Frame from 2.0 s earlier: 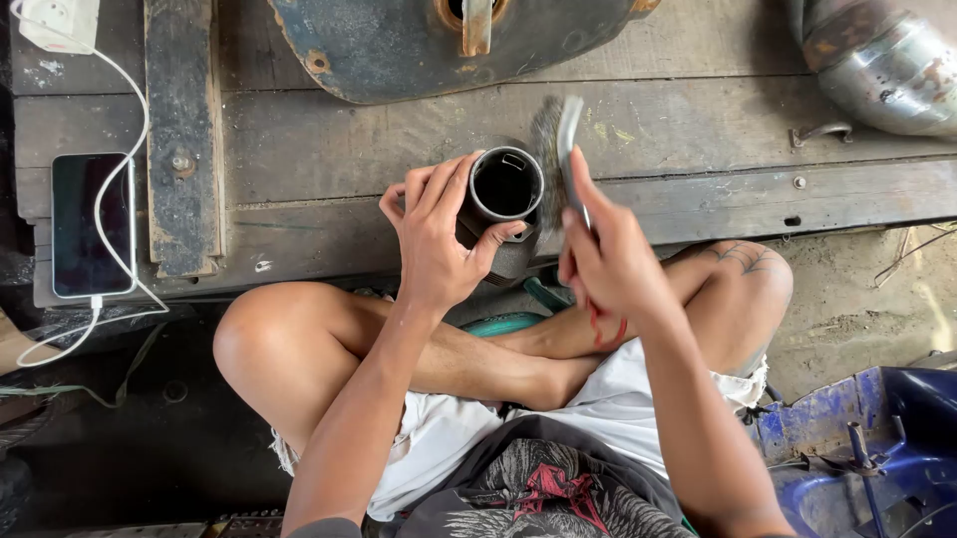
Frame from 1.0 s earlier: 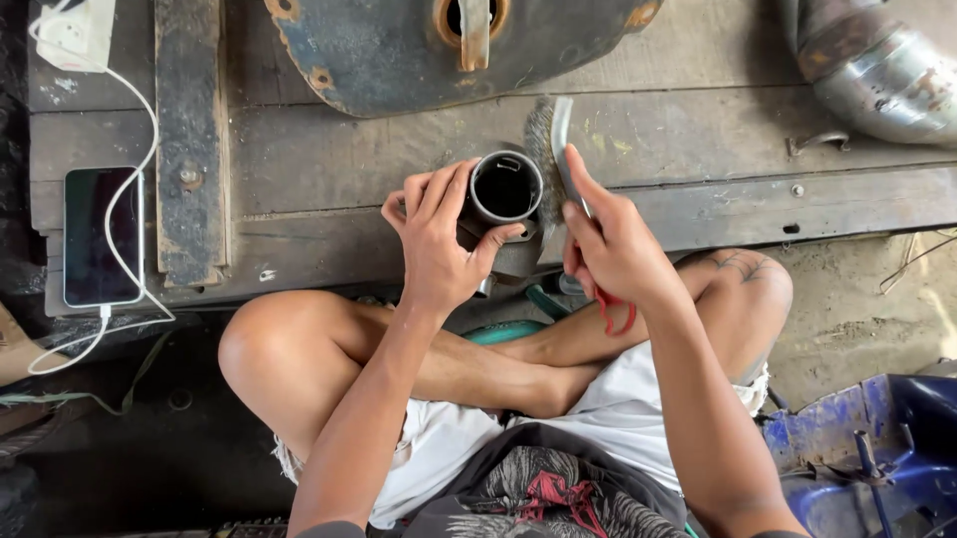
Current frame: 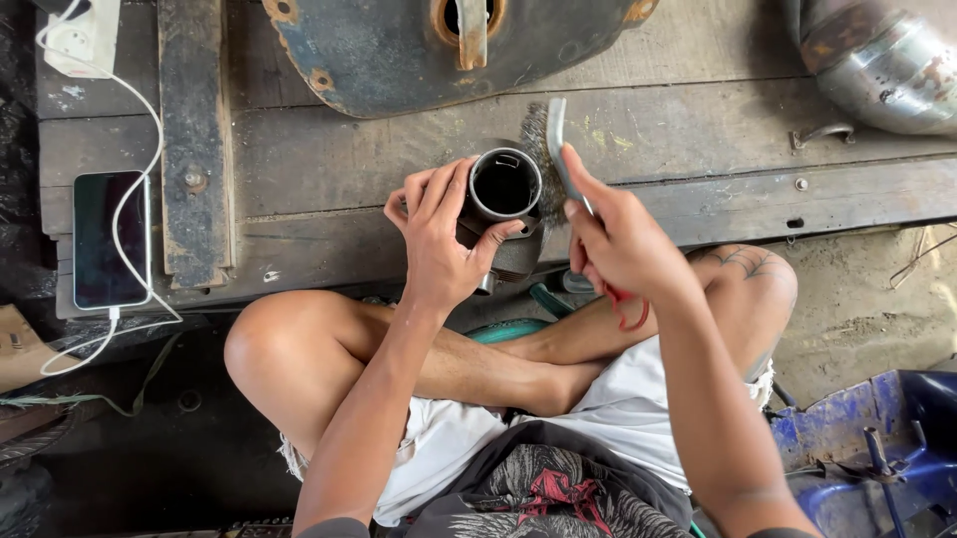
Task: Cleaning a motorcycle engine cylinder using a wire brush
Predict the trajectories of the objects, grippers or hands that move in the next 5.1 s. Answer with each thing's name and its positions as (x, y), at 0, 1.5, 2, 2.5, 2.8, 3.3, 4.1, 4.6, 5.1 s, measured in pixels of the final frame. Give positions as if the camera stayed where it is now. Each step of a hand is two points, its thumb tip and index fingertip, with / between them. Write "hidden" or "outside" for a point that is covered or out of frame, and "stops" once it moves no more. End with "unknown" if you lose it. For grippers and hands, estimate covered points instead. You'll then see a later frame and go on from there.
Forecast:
red-handled wire brush: (573, 202) (596, 233) (578, 170) (585, 234) (581, 236) (579, 208) (564, 280) (573, 274) (581, 264)
left hand: (524, 223)/(475, 162) (527, 216)/(472, 155) (548, 197)/(497, 153) (546, 199)/(496, 154) (546, 200)/(493, 155) (544, 200)/(493, 157) (546, 197)/(491, 155) (542, 190)/(478, 165) (528, 201)/(463, 178)
right hand: (575, 214)/(561, 156) (601, 254)/(579, 193) (579, 175)/(563, 125) (579, 241)/(588, 182) (576, 243)/(586, 185) (574, 213)/(588, 157) (561, 283)/(591, 237) (563, 282)/(602, 232) (569, 270)/(605, 219)

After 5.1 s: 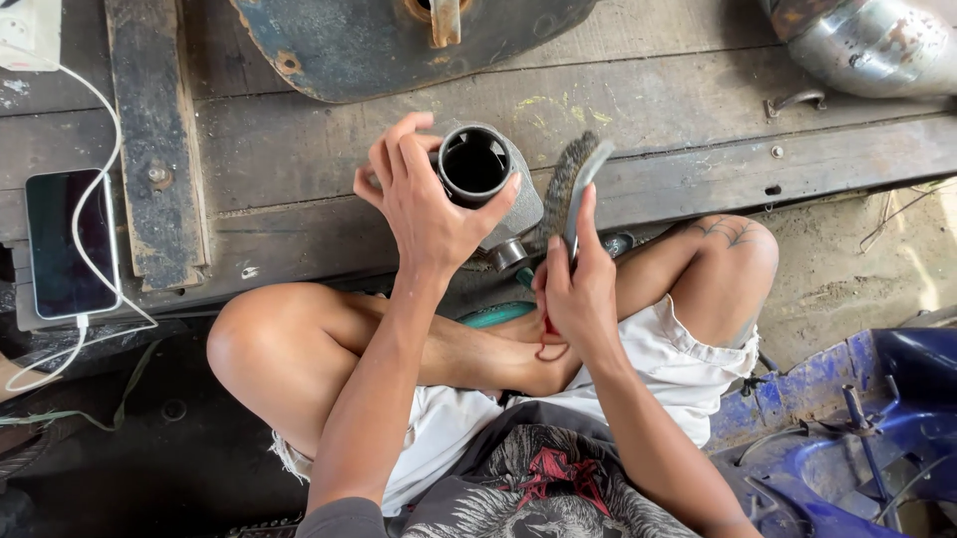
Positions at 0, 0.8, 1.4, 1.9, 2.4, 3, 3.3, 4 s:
red-handled wire brush: (567, 238) (568, 232) (568, 228) (566, 237) (581, 246) (556, 240) (548, 249) (550, 255)
right hand: (556, 244)/(589, 190) (561, 236)/(582, 183) (558, 236)/(576, 176) (565, 249)/(573, 188) (587, 245)/(597, 198) (562, 238)/(583, 196) (552, 252)/(578, 213) (550, 259)/(576, 215)

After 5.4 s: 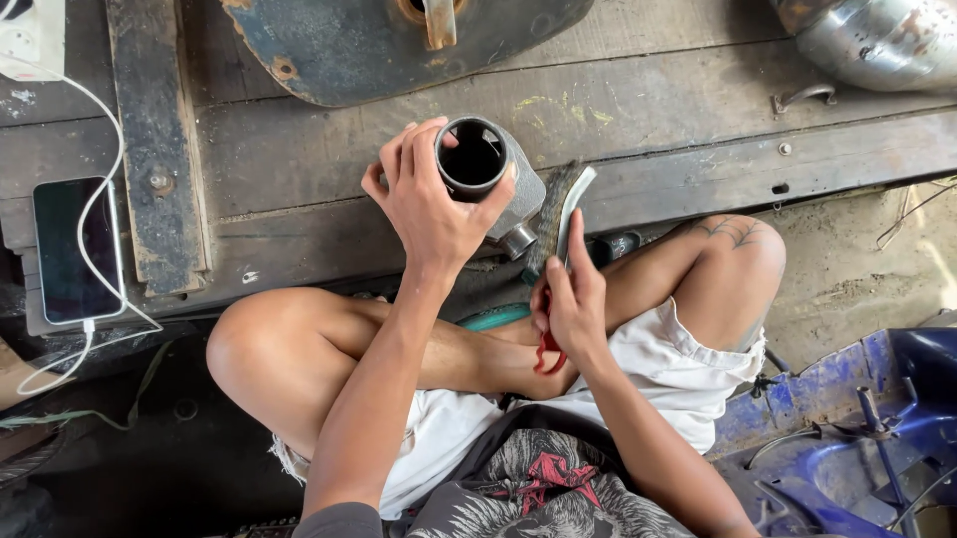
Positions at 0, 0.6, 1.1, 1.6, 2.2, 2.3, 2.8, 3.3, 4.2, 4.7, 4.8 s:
red-handled wire brush: (556, 259) (562, 235) (559, 235) (562, 247) (571, 226) (568, 218) (561, 229) (567, 216) (572, 241) (572, 291) (570, 295)
right hand: (553, 263)/(572, 213) (557, 244)/(580, 191) (557, 242)/(578, 194) (559, 256)/(582, 200) (568, 228)/(590, 177) (565, 222)/(584, 171) (560, 229)/(585, 183) (562, 207)/(596, 163) (564, 248)/(578, 187) (570, 295)/(576, 228) (569, 298)/(574, 232)

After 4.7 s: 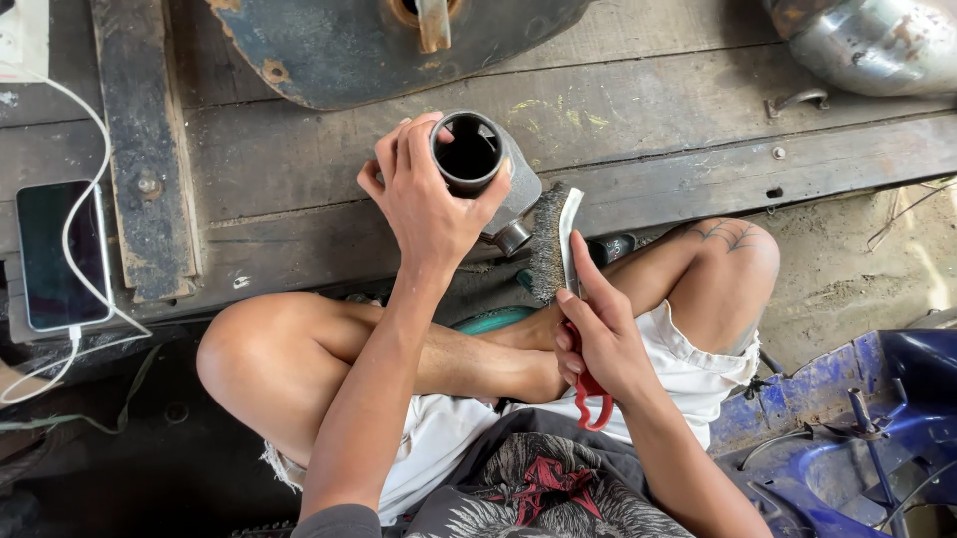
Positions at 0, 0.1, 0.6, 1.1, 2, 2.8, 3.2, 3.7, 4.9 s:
red-handled wire brush: (567, 296) (565, 299) (563, 282) (553, 298) (558, 273) (564, 246) (564, 245) (570, 197) (581, 278)
left hand: (498, 165)/(448, 149) (498, 164)/(448, 147) (500, 158)/(448, 142) (503, 162)/(451, 138) (497, 163)/(444, 150) (498, 159)/(445, 148) (499, 162)/(447, 148) (507, 163)/(451, 149) (525, 188)/(478, 114)
right hand: (564, 300)/(571, 232) (564, 302)/(569, 236) (561, 286)/(574, 224) (550, 296)/(575, 234) (551, 274)/(572, 216) (557, 240)/(578, 188) (557, 241)/(575, 190) (567, 198)/(570, 141) (587, 283)/(590, 225)

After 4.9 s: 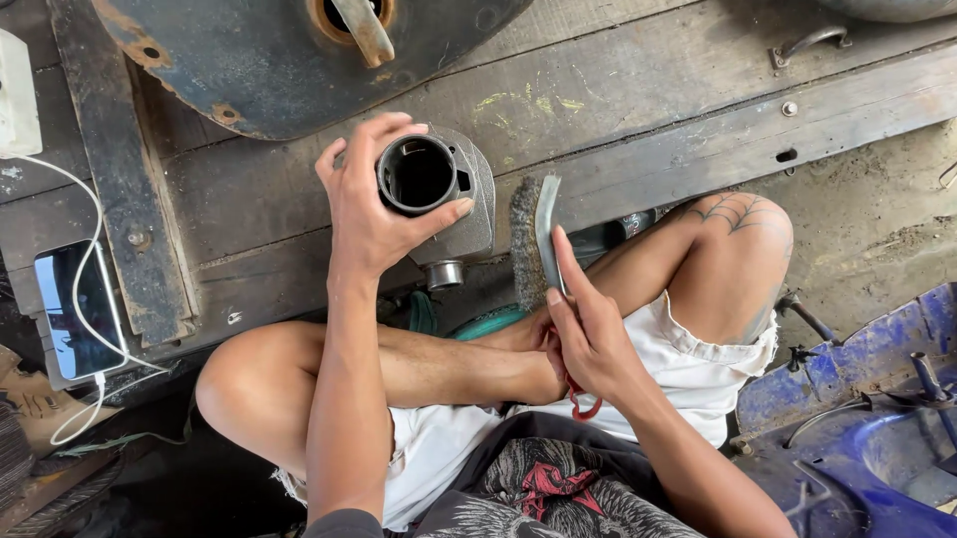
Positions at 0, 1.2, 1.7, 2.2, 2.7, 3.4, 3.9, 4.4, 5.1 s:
red-handled wire brush: (550, 288) (549, 297) (523, 208) (526, 263) (530, 283) (522, 246) (522, 258) (520, 261) (523, 303)
left hand: (467, 209)/(409, 138) (464, 201)/(420, 154) (462, 202)/(420, 153) (462, 201)/(422, 153) (464, 200)/(423, 148) (463, 199)/(423, 151) (462, 197)/(423, 153) (456, 194)/(415, 151) (458, 193)/(411, 153)
right hand: (557, 293)/(555, 231) (554, 300)/(549, 235) (521, 214)/(515, 153) (531, 266)/(526, 204) (532, 288)/(527, 226) (525, 248)/(528, 191) (524, 261)/(533, 199) (526, 260)/(528, 203) (522, 306)/(526, 245)

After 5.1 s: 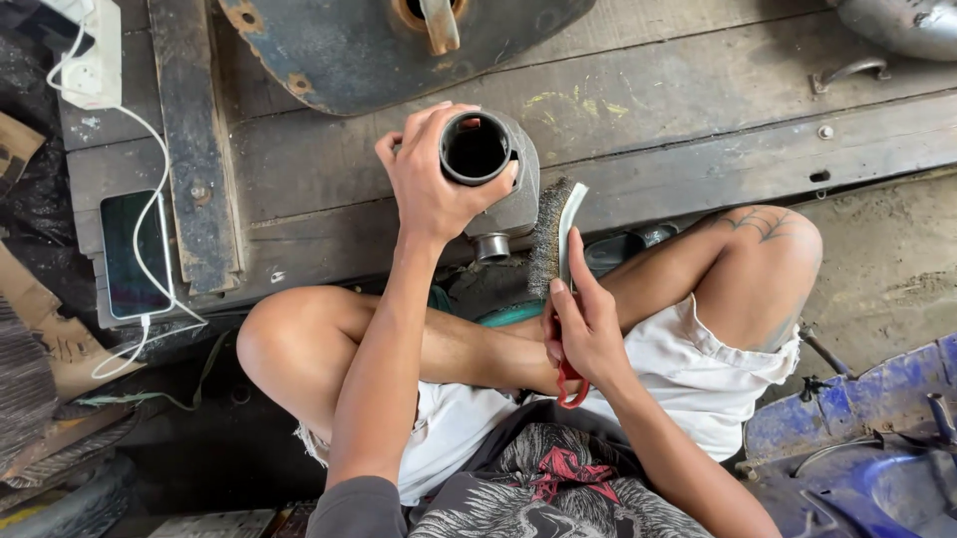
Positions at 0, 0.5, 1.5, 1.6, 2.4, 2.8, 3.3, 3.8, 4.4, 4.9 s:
red-handled wire brush: (559, 284) (557, 282) (563, 239) (565, 232) (547, 309) (557, 270) (563, 246) (568, 237) (572, 234) (570, 257)
left hand: (514, 170)/(476, 127) (513, 167)/(474, 127) (502, 155)/(459, 122) (501, 152)/(457, 123) (505, 146)/(455, 118) (502, 150)/(453, 124) (500, 147)/(449, 121) (500, 147)/(448, 114) (501, 145)/(448, 117) (507, 145)/(449, 115)
right hand: (559, 286)/(568, 230) (555, 282)/(568, 225) (561, 236)/(577, 188) (561, 229)/(576, 182) (543, 316)/(556, 256) (558, 270)/(578, 217) (562, 244)/(578, 188) (562, 237)/(581, 183) (568, 235)/(584, 183) (566, 258)/(584, 196)

